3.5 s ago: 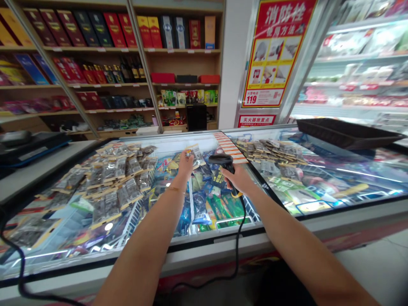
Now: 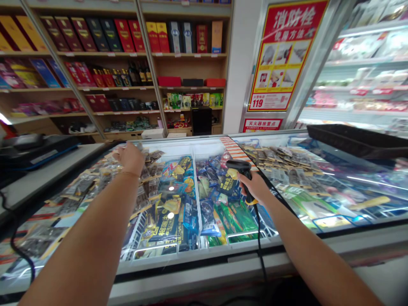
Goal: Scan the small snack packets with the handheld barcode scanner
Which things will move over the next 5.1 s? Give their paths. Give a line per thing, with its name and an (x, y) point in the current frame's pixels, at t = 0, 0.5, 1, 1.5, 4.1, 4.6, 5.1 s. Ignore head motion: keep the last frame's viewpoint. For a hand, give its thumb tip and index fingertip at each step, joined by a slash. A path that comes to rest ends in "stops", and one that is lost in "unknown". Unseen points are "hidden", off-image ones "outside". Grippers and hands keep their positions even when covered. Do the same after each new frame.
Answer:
black and yellow barcode scanner: (242, 171) (241, 176) (240, 177) (241, 176) (229, 171) (233, 173) (229, 175)
small clear snack packet: (135, 148) (207, 159) (210, 163) (209, 164) hidden hidden hidden
small clear snack packet: hidden hidden hidden hidden hidden (145, 157) (174, 161)
left hand: (141, 152)/(138, 148) (204, 160)/(202, 159) (208, 165)/(205, 163) (207, 166)/(205, 163) (139, 175)/(121, 169) (150, 161)/(144, 161) unknown
right hand: (234, 174)/(242, 178) (235, 182)/(241, 184) (235, 184)/(241, 187) (235, 183)/(241, 186) (222, 176)/(229, 179) (226, 178)/(232, 181) (225, 182)/(231, 185)

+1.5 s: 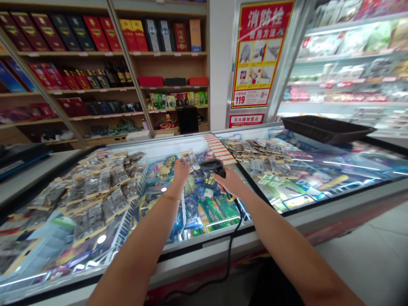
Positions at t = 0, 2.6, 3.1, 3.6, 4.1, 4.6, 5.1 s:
black and yellow barcode scanner: (216, 169) (205, 166) (209, 167) (206, 169) (204, 172) (205, 172) (253, 158)
small clear snack packet: hidden hidden (121, 159) (152, 161) (179, 163) (180, 163) (209, 160)
left hand: (188, 163)/(186, 161) (117, 178)/(95, 174) (127, 163)/(120, 164) unknown
right hand: (211, 176)/(217, 178) (199, 170)/(206, 173) (203, 173)/(209, 175) (202, 176)/(207, 179) (200, 180)/(207, 182) (202, 179)/(207, 181) (247, 163)/(254, 167)

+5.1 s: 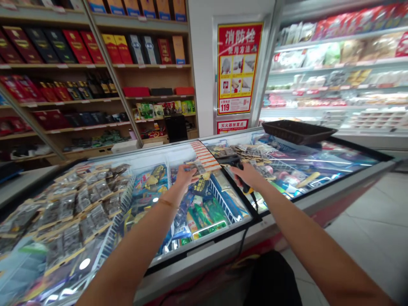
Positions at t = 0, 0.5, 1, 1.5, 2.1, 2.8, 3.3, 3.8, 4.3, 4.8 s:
black and yellow barcode scanner: (233, 164) (277, 159) (224, 161) (189, 175) (193, 174) (195, 175) (191, 177) (190, 179) (196, 174) (262, 161)
small clear snack packet: (194, 168) (248, 168) hidden hidden hidden hidden hidden hidden hidden hidden
small clear snack packet: hidden hidden hidden hidden (158, 177) (176, 175) (163, 171) (163, 170) (165, 169) (213, 171)
left hand: (198, 169)/(190, 168) (247, 167)/(243, 161) (184, 171)/(184, 168) (118, 193)/(106, 188) (164, 184)/(163, 181) (177, 180)/(172, 179) (161, 175)/(161, 170) (163, 174)/(160, 171) (164, 174)/(161, 171) (214, 172)/(211, 169)
right hand: (229, 169)/(235, 173) (270, 163)/(276, 167) (219, 166)/(223, 169) (183, 182)/(190, 182) (189, 181)/(194, 182) (189, 182)/(196, 183) (188, 185)/(193, 187) (186, 187)/(193, 188) (191, 181)/(197, 182) (255, 165)/(261, 168)

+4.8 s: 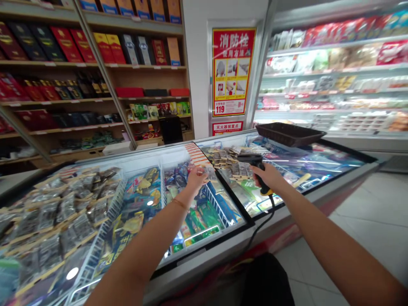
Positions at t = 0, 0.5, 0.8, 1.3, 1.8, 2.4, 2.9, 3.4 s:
black and yellow barcode scanner: (254, 163) (265, 163) (243, 165) (192, 168) (190, 174) (191, 175) (189, 179) (189, 178)
small clear snack packet: (207, 173) (233, 174) hidden hidden hidden hidden hidden hidden
small clear snack packet: hidden hidden hidden hidden hidden (114, 166) (163, 180) (160, 174)
left hand: (208, 174)/(205, 172) (232, 179)/(232, 178) (217, 178)/(215, 174) (128, 182)/(121, 177) (99, 181)/(77, 186) (114, 169)/(118, 165) (167, 182)/(160, 176) (160, 175)/(159, 172)
right hand: (248, 168)/(254, 171) (258, 167)/(265, 171) (237, 169)/(243, 172) (186, 172)/(193, 175) (183, 180)/(192, 182) (184, 182)/(191, 183) (184, 187)/(192, 188) (184, 186)/(191, 188)

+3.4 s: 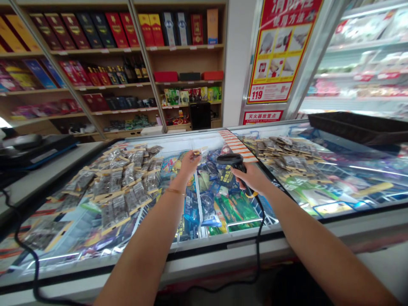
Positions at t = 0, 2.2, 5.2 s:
black and yellow barcode scanner: (235, 163) (358, 156) (251, 163)
small clear snack packet: (201, 156) (293, 152) hidden
left hand: (201, 157)/(199, 154) (291, 151)/(290, 148) (216, 148)/(212, 146)
right hand: (229, 170)/(235, 173) (343, 156)/(351, 164) (244, 168)/(250, 171)

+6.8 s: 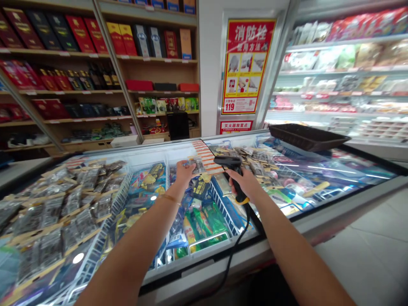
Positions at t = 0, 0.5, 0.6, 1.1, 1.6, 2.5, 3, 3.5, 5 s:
black and yellow barcode scanner: (232, 167) (282, 162) (279, 161) (228, 161) (196, 172) (197, 177) (194, 178) (193, 179) (301, 164)
small clear snack packet: (194, 167) (245, 153) (247, 156) hidden hidden hidden hidden hidden hidden
small clear snack packet: hidden hidden hidden hidden hidden (158, 156) (170, 164) (170, 165) (258, 157)
left hand: (197, 163)/(188, 161) (245, 153)/(244, 154) (243, 156)/(242, 159) (179, 157)/(176, 153) (103, 175)/(85, 176) (157, 155)/(153, 151) (169, 167)/(168, 164) (169, 168)/(169, 164) (257, 157)/(257, 156)
right hand: (225, 171)/(232, 177) (272, 163)/(280, 169) (269, 163)/(277, 169) (220, 164)/(227, 168) (188, 176)/(195, 180) (188, 181)/(196, 183) (188, 185)/(194, 187) (188, 185)/(194, 188) (290, 166)/(295, 173)

